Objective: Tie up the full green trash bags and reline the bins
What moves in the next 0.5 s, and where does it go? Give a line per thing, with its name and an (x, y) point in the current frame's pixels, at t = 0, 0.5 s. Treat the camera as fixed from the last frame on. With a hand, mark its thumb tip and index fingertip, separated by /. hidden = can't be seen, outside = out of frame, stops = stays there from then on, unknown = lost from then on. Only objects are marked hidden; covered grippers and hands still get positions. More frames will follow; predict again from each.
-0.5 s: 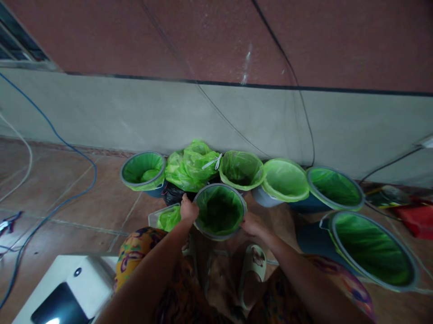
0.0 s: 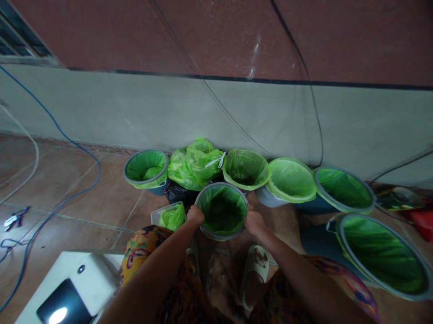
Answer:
right hand: (244, 217)/(243, 214) (247, 226)/(245, 224)

